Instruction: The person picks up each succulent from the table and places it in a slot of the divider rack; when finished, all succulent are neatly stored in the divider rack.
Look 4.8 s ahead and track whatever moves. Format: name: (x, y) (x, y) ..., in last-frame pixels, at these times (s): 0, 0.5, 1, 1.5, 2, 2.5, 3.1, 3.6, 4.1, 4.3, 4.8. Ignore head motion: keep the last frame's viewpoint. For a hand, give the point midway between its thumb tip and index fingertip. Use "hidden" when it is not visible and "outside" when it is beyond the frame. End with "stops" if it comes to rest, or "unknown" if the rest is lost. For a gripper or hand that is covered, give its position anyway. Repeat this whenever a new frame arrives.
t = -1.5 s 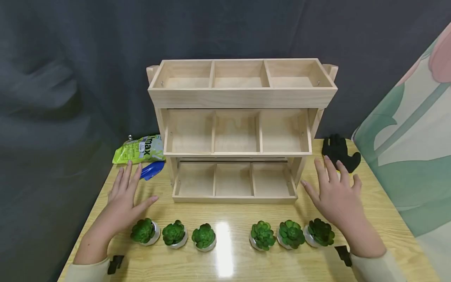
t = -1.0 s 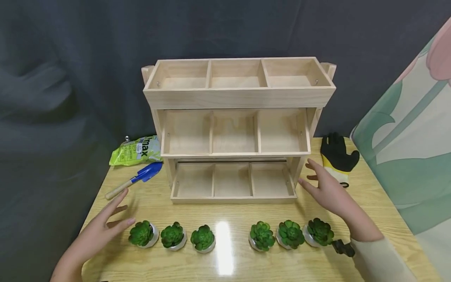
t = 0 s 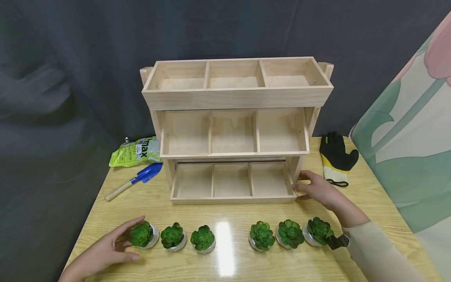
green succulent in white pot: (143, 235) (143, 235) (143, 235) (143, 236) (141, 235) (140, 231) (145, 216) (163, 198) (173, 187) (179, 184) (193, 181)
left hand: (146, 234) (149, 234) (150, 235) (150, 236) (148, 234) (145, 230) (150, 214) (169, 198) (178, 187) (184, 184) (198, 181)

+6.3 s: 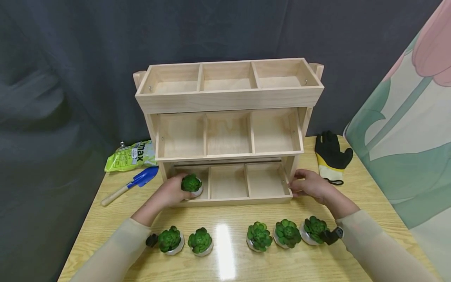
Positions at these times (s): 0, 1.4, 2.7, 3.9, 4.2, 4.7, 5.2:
green succulent in white pot: (171, 240) (171, 240) (171, 241) (170, 239) (168, 234) (168, 218) (175, 206)
left hand: (198, 185) (177, 207) (177, 239) (177, 239) (174, 234) (174, 218) (181, 205)

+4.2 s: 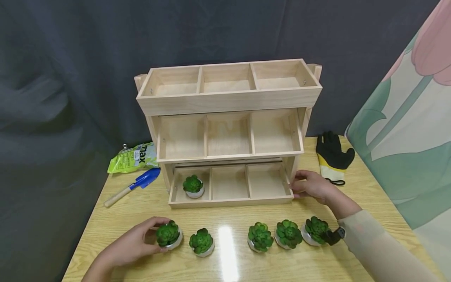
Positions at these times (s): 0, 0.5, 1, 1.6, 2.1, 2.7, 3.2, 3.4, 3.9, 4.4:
green succulent in white pot: (169, 234) (170, 219) (176, 206) (189, 197) (205, 186) (220, 177) (227, 177) (230, 178) (232, 182) (232, 182)
left hand: (175, 235) (176, 218) (182, 206) (195, 196) (208, 185) (224, 176) (233, 176) (234, 178) (237, 181) (238, 183)

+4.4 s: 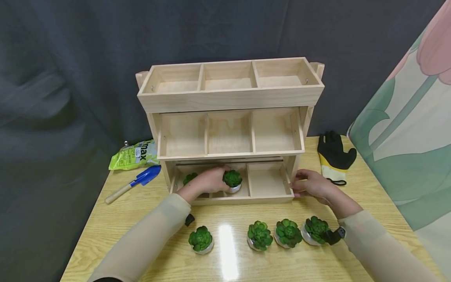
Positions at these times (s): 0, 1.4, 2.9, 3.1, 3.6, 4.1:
left hand: (238, 181) (220, 188) (206, 237) (207, 238) stops

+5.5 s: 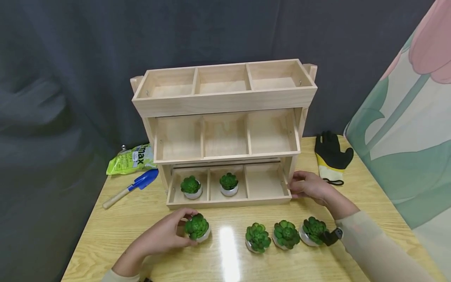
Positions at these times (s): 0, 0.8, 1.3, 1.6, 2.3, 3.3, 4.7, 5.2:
green succulent in white pot: (197, 227) (199, 218) (205, 210) (216, 202) (247, 184) (265, 178) (269, 182) (267, 183)
left hand: (203, 227) (204, 218) (211, 210) (222, 202) (251, 185) (270, 179) (275, 181) (265, 181)

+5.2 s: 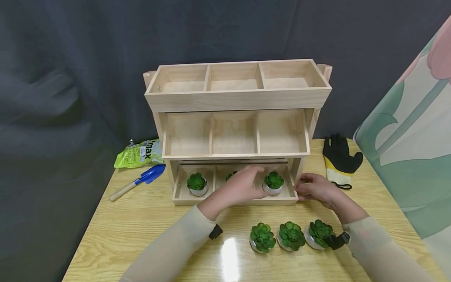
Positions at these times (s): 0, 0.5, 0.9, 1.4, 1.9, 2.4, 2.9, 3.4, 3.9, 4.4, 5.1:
left hand: (272, 181) (236, 190) (206, 191) (175, 183) (176, 181) (179, 183) stops
right hand: (300, 182) (300, 182) (300, 182) (300, 182) (300, 182) (300, 183) (300, 182) (302, 179) (317, 173) (332, 187) (336, 211)

